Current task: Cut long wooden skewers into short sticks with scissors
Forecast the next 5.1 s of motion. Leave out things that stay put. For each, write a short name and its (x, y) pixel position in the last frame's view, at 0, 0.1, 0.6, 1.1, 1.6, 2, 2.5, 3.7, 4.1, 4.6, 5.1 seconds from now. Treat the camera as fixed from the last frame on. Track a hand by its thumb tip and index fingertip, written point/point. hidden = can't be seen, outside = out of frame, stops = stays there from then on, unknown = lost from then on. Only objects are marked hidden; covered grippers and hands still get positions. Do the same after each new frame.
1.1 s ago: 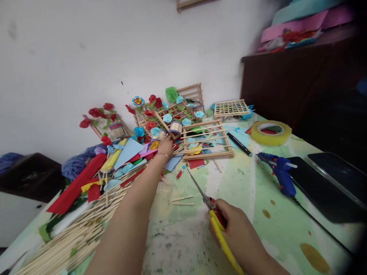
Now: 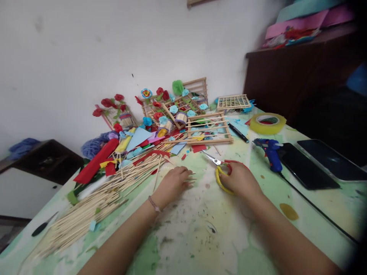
long wooden skewer: hidden hidden hidden hidden hidden hidden hidden hidden hidden (136, 159) (169, 170)
short wooden stick: (190, 175) (189, 175) (183, 182) (182, 185) (180, 185) (158, 194) (154, 196) (200, 180) (212, 176) (211, 178) (217, 184)
short wooden stick: (191, 180) (191, 180) (187, 184) (179, 184) (170, 189) (163, 194) (153, 200) hidden (159, 198) stops
short wooden stick: hidden (186, 184) (177, 190) (176, 190) (166, 193) (158, 196) (148, 199) hidden (157, 201) stops
left hand: (188, 183)/(192, 174) (186, 183)/(187, 170) (178, 190)/(181, 182) (173, 184)/(177, 181) (166, 184)/(174, 176) (202, 259)/(204, 254) (199, 245)/(200, 244) (160, 184)/(165, 177) (137, 176)/(140, 168) (131, 160)/(134, 159) (168, 148)/(167, 150)
right hand: (223, 173)/(225, 166) (223, 173)/(226, 166) (229, 173)/(230, 171) (190, 186)/(185, 183) (185, 184)/(187, 186) (165, 191)/(166, 194) (161, 190)/(159, 194) (201, 185)/(204, 187) (214, 180)/(214, 182) (213, 181)/(212, 186) (212, 180)/(210, 182)

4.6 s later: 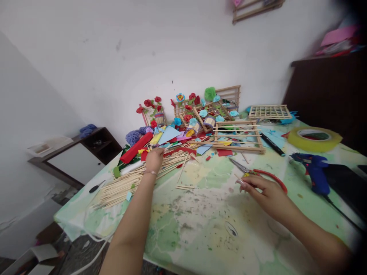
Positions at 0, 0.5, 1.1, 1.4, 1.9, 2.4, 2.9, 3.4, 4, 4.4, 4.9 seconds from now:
red and yellow handled scissors: (253, 173) (253, 173) (253, 173) (253, 173) (253, 173) (253, 173) (253, 173) (253, 173) (252, 176) (254, 177) (249, 182)
long wooden skewer: (167, 151) (202, 162) (217, 157) (220, 157) (223, 163) (267, 150) (254, 152) (249, 153) (223, 156) (215, 155) (209, 141)
short wooden stick: (240, 180) (245, 186) (240, 202) (237, 204) (237, 206) (250, 179) (250, 176) (241, 176) (203, 172) (200, 169) (194, 162)
left hand: (164, 151)/(166, 151) (205, 142)/(202, 145) (224, 146)/(217, 152) (227, 149)/(219, 154) (229, 151)/(221, 155) (247, 168)/(246, 178) (259, 190)/(254, 194) (244, 185)/(242, 189) (204, 180)/(201, 181) (201, 177)/(197, 178) (194, 171)/(191, 171)
right hand: (241, 183)/(238, 189) (241, 181)/(237, 184) (235, 189)/(231, 196) (233, 190)/(228, 198) (232, 196)/(229, 201) (251, 174)/(247, 174) (248, 177)/(246, 181) (244, 178)/(240, 180) (261, 190)/(262, 179) (270, 189)/(267, 185) (251, 194)/(239, 184)

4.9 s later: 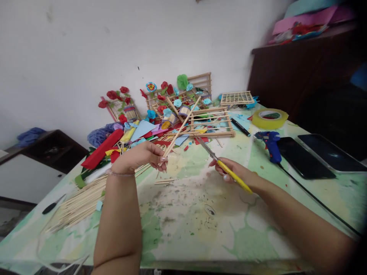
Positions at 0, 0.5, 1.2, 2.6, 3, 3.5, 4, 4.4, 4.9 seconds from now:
red and yellow handled scissors: (221, 164) (217, 171) (218, 172) (227, 158) (229, 157) (224, 162) (222, 166) stops
long wooden skewer: (181, 130) (203, 138) (206, 143) (231, 128) (233, 128) (223, 133) (222, 135) (228, 135) (227, 135)
short wooden stick: (166, 154) (184, 163) (188, 163) (159, 162) (167, 179) (167, 179) hidden hidden hidden
left hand: (168, 164)/(165, 164) (184, 172)/(181, 177) (189, 173)/(184, 177) (152, 172)/(154, 172) (157, 179)/(163, 179) (182, 141)/(182, 137) (197, 150)/(196, 148) (197, 154)/(201, 149) (198, 154)/(201, 150)
right hand: (222, 174)/(213, 167) (215, 188)/(209, 175) (211, 184)/(213, 179) (220, 168)/(222, 167) (219, 166)/(223, 165) (220, 174)/(223, 172) (215, 175)/(220, 176) (213, 175)/(214, 171) (218, 178)/(218, 176)

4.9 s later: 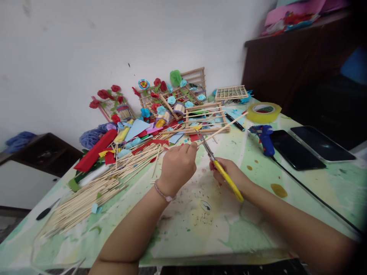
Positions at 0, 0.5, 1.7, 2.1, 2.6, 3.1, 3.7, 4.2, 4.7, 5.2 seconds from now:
left hand: (191, 151)/(194, 146) (193, 152)/(196, 149) (194, 151)/(193, 154) (193, 150)/(196, 146) (192, 152)/(195, 149) (191, 153)/(195, 151) (191, 153)/(194, 151) (190, 154)/(193, 156) (197, 150)/(196, 150) (199, 152)/(198, 150)
right hand: (213, 174)/(213, 172) (212, 172)/(211, 168) (209, 172)/(213, 172) (206, 167)/(209, 167) (204, 169)/(205, 164) (213, 174)/(213, 171) (204, 170)/(206, 165) (208, 171)/(208, 168) (208, 170)/(208, 169) (206, 169)/(206, 164)

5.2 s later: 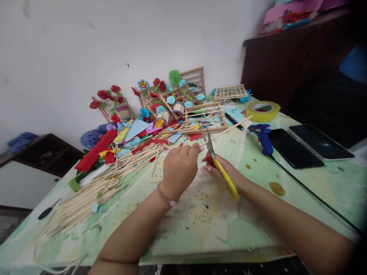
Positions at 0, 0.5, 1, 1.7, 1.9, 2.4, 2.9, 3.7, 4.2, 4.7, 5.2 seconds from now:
long wooden skewer: (221, 134) (222, 134) (191, 113) (206, 155) (207, 159) (233, 142) (221, 154) (218, 156) stops
short wooden stick: hidden hidden hidden hidden hidden (173, 162) (165, 165) hidden hidden hidden hidden
left hand: (197, 151)/(196, 149) (196, 151)/(198, 148) (173, 137)/(174, 136) (187, 153)/(182, 162) (192, 157)/(184, 166) (174, 162)/(172, 166) (162, 170)/(165, 168) (177, 172)/(170, 171) (168, 176)/(167, 174) (167, 173)/(165, 175) (167, 173)/(169, 172)
right hand: (204, 168)/(205, 163) (214, 174)/(213, 169) (204, 170)/(208, 155) (212, 161)/(212, 155) (212, 160)/(216, 163) (231, 141)/(229, 150) (217, 153)/(218, 160) (214, 156)/(217, 163) stops

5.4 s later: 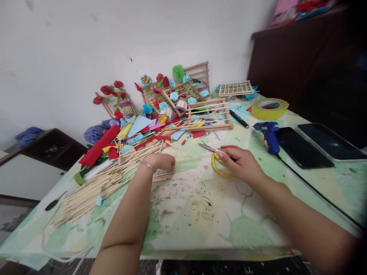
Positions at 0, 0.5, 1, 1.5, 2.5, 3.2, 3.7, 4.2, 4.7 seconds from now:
long wooden skewer: (222, 154) (222, 154) (222, 154) (222, 155) (221, 154) (220, 154) (222, 151) (218, 165) (218, 173)
short wooden stick: hidden hidden hidden hidden hidden hidden (190, 149) (211, 156) (212, 160)
left hand: (171, 171)/(171, 171) (169, 172)/(169, 172) (168, 173)/(169, 173) (169, 173)/(168, 173) (164, 174)/(168, 173) (164, 174)/(167, 174) (192, 147)/(188, 146) (210, 148)/(207, 147) (215, 151)/(214, 148)
right hand: (218, 154)/(223, 162) (219, 153)/(222, 162) (219, 154)/(223, 162) (218, 154)/(221, 162) (218, 154)/(226, 164) (217, 154)/(228, 164) (218, 152)/(219, 162) (212, 156)/(208, 166) (210, 160)/(206, 169)

